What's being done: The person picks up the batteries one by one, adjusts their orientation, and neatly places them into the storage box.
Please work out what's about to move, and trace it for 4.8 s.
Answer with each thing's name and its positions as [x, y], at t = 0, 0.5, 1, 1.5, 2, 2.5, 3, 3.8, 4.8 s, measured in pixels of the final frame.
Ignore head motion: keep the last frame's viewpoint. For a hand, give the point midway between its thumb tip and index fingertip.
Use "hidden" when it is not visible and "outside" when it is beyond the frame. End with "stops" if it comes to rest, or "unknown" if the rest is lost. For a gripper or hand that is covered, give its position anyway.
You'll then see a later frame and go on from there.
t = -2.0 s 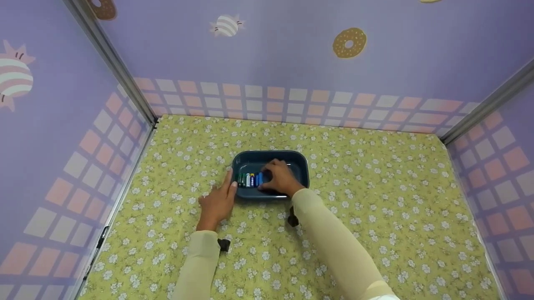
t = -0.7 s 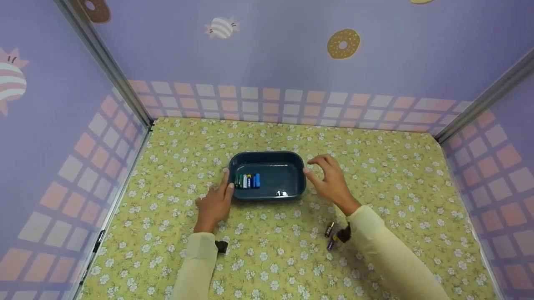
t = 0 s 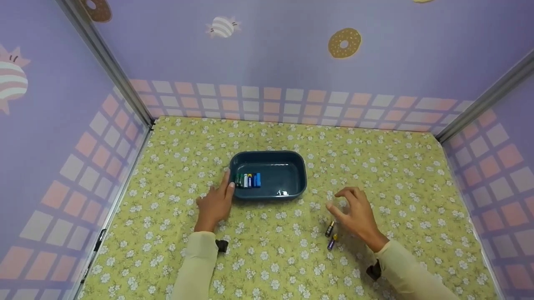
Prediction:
black and gold battery: [330, 228] [330, 228] [331, 227] [330, 227] [328, 227] [321, 216] [309, 194] [273, 172] [263, 177]
right hand: [328, 198] [323, 217] [323, 222] [323, 225] [322, 225] [316, 216] [303, 194] [269, 172] [258, 176]

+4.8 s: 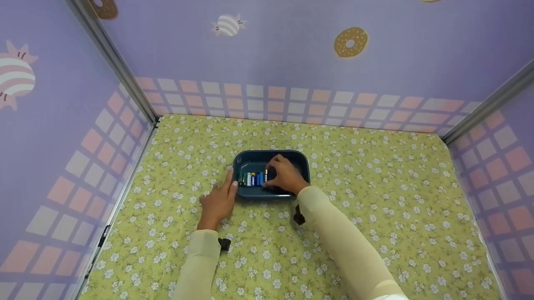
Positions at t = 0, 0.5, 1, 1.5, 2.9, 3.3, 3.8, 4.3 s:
right hand: [261, 175] [261, 177] [260, 178] [267, 170] [331, 197] [333, 220] [329, 240] [328, 241]

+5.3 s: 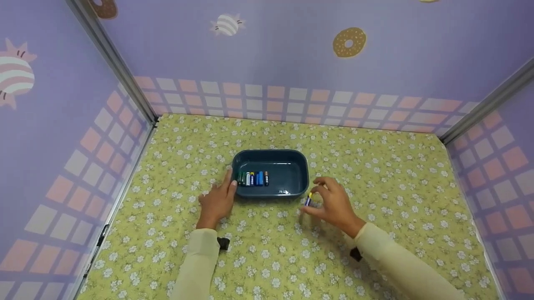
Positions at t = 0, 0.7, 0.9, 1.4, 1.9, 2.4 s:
dark blue and yellow battery: [309, 198] [279, 172] [275, 170] [270, 173] stops
right hand: [304, 199] [275, 173] [270, 170] [266, 172] [266, 177] [263, 178]

